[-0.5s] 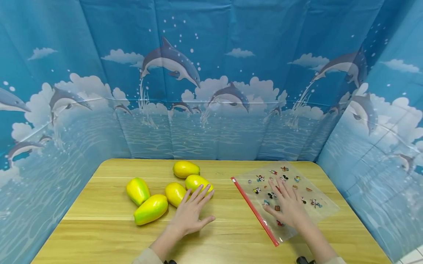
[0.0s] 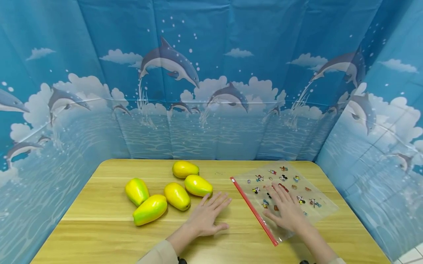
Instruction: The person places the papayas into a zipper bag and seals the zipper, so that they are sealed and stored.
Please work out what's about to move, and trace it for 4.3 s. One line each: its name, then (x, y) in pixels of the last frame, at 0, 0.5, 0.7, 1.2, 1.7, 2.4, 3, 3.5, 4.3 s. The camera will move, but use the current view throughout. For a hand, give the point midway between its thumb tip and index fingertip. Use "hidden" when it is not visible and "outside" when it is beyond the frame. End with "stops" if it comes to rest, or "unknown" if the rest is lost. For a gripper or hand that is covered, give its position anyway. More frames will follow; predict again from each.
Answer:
left hand: (236, 211) (244, 218) (248, 218) unknown
right hand: (270, 199) (267, 203) (266, 204) (264, 206) (263, 207) unknown

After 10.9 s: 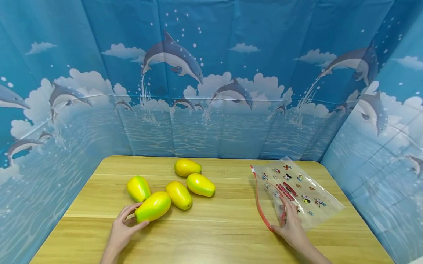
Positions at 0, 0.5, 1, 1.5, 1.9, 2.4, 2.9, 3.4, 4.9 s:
yellow-green papaya: (153, 207) (170, 196) (204, 194) (233, 202) (246, 204) (257, 206) (261, 205) (264, 204) (270, 197)
left hand: (152, 211) (169, 202) (203, 199) (232, 204) (246, 205) (258, 205) (264, 205) (267, 203) (272, 199)

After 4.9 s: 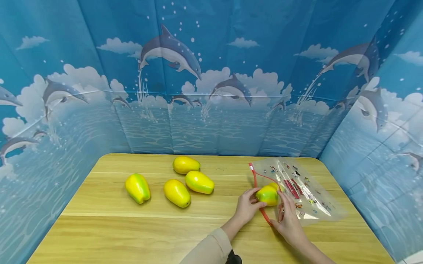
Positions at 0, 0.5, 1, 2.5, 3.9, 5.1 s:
left hand: (271, 196) (272, 195) (274, 196) (271, 193) (201, 185) (141, 194)

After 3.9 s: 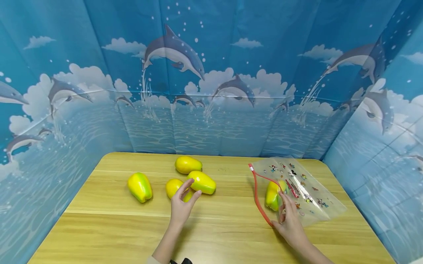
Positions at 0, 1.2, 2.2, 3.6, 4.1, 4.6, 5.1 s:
yellow-green papaya: (140, 187) (140, 187) (142, 186) (189, 177) (222, 187) (248, 194) (257, 198)
left hand: (203, 185) (143, 194) (148, 191) (190, 185) (223, 192) (248, 198) (259, 200)

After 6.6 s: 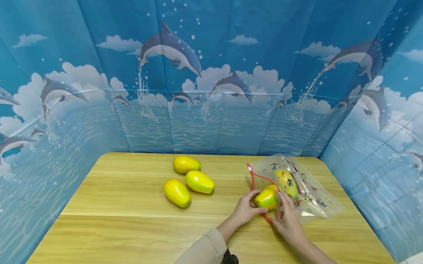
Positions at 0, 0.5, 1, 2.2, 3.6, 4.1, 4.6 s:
left hand: (272, 199) (273, 199) (274, 199) (275, 199) (220, 190) (198, 192) (183, 194)

